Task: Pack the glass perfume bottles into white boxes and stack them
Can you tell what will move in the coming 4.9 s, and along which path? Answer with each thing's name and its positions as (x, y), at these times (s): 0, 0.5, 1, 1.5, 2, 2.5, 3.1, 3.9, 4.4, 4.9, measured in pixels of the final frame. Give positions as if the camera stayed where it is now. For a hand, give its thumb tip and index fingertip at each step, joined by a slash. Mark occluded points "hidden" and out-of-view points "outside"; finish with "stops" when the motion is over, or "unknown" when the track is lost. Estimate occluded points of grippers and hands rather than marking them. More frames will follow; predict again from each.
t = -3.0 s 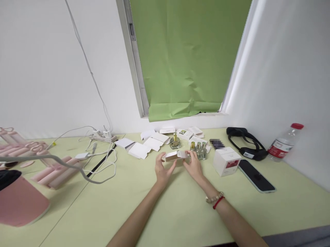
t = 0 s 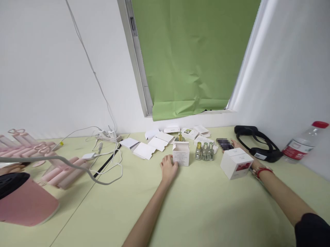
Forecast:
white cardboard insert: (144, 151) (144, 151) (144, 151) (144, 151) (141, 148) (160, 157) (172, 164) (178, 170) (180, 166) (180, 164)
left hand: (174, 162)/(174, 158) (176, 163)/(175, 159) (176, 163)/(175, 158) (158, 162)/(159, 154) (146, 153)/(144, 148) (155, 158)/(156, 156) (160, 168)/(162, 167) (187, 177)/(171, 154) (183, 174)/(177, 158) (183, 173)/(174, 156)

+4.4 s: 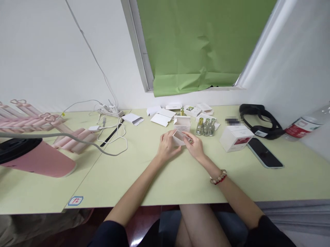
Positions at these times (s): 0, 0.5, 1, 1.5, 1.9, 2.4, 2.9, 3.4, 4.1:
white printed perfume box: (182, 124) (182, 124) (182, 124) (182, 124) (182, 124) (182, 124) (183, 129) (178, 129) (180, 131)
white cardboard insert: (179, 138) (179, 136) (177, 135) (189, 135) (194, 131) (200, 130) (197, 131) (195, 129) (195, 128)
left hand: (181, 145)/(176, 130) (181, 144)/(173, 129) (179, 141)/(169, 128) (179, 143)/(182, 132) (179, 142)/(173, 127) (176, 141)/(173, 129) (178, 139)/(174, 129) (174, 138)/(174, 130) (177, 142)/(178, 135)
right hand: (184, 138)/(181, 133) (183, 138)/(181, 131) (171, 150)/(181, 131) (178, 141)/(191, 126) (189, 133)/(205, 121) (203, 126)/(201, 123) (200, 127)/(192, 126) (200, 123)/(192, 124) (199, 126)/(192, 121)

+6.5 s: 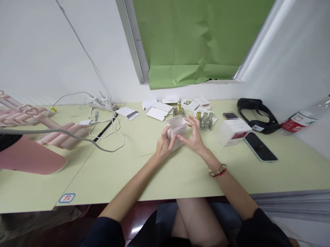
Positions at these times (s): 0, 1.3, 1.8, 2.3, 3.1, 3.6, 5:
white printed perfume box: (178, 133) (157, 131) (166, 136) (163, 136) stops
gold-capped glass perfume bottle: (198, 119) (198, 119) (198, 119) (198, 119) (193, 122) (190, 123) (190, 126)
left hand: (175, 137)/(169, 126) (166, 130)/(169, 131) unknown
right hand: (178, 136)/(184, 119) (189, 128)/(188, 124) (167, 157)/(167, 133) (174, 139)/(175, 124) (190, 129)/(189, 116) (186, 132)/(184, 120) (192, 124)/(198, 118)

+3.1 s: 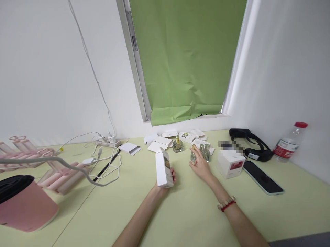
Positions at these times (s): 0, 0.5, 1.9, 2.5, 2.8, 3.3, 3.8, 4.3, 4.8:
white printed perfume box: (164, 169) (164, 169) (165, 169) (166, 169) (166, 168) (173, 166) (172, 171) (166, 167) (178, 184)
gold-capped glass perfume bottle: (193, 156) (191, 156) (191, 159) (191, 164) (191, 165) (191, 165) (192, 164) stops
left hand: (168, 166)/(168, 168) (168, 166)/(168, 167) (168, 165)/(169, 167) (168, 164)/(169, 167) (169, 164)/(169, 168) (167, 158)/(170, 161) (167, 161)/(161, 160) (161, 160)/(153, 156) (179, 166)/(176, 166)
right hand: (193, 162)/(191, 149) (189, 164)/(186, 153) (194, 156)/(199, 149) (192, 156)/(192, 151) (190, 158)/(194, 155) (187, 160)/(191, 159) (188, 159)/(192, 156) (190, 158)/(192, 153) (191, 159)/(191, 151)

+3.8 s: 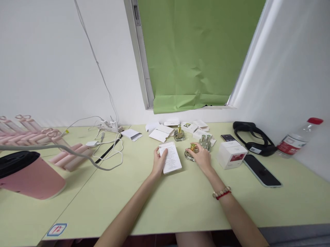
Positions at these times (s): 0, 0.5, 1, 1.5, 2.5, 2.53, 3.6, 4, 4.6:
white printed perfume box: (170, 158) (165, 154) (176, 170) (178, 174) (180, 176) (180, 175) (182, 173) (180, 164) (178, 164)
gold-capped glass perfume bottle: (191, 153) (192, 153) (192, 151) (192, 147) (185, 152) (185, 152) (184, 152) (180, 157) (179, 159)
left hand: (167, 149)/(160, 147) (160, 147)/(152, 143) (177, 154)/(175, 154) (183, 160)/(180, 157) (185, 160)/(182, 155) (185, 160)/(182, 155) (184, 161)/(179, 151) (181, 161)/(179, 153) (180, 161)/(175, 151)
right hand: (187, 148)/(191, 145) (190, 147)/(192, 142) (190, 148)/(191, 140) (192, 146)/(197, 137) (186, 150)/(187, 140) (186, 150)/(187, 140) (191, 149)/(189, 140) (188, 153)/(182, 150) (182, 159)/(178, 154)

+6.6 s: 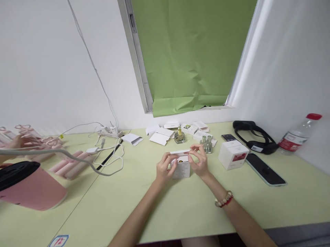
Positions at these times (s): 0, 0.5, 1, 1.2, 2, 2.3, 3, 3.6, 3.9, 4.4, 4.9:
white printed perfume box: (181, 166) (181, 166) (180, 163) (180, 163) (180, 160) stops
left hand: (175, 161)/(178, 158) (178, 162)/(179, 158) (176, 158)/(177, 156) (175, 158)/(176, 151) (174, 156)/(175, 152) (177, 157)/(177, 151) (178, 157)/(177, 153) (176, 156)/(176, 151) (176, 157)/(177, 152) (175, 159)/(177, 156) (174, 161)/(179, 157)
right hand: (190, 155)/(185, 154) (189, 156)/(184, 158) (187, 153)/(185, 153) (183, 155)/(181, 152) (183, 154)/(180, 151) (184, 154)/(181, 152) (189, 151)/(192, 145) (185, 154)/(185, 148) (184, 154)/(186, 144) (190, 150)/(192, 150) (188, 152)/(188, 150)

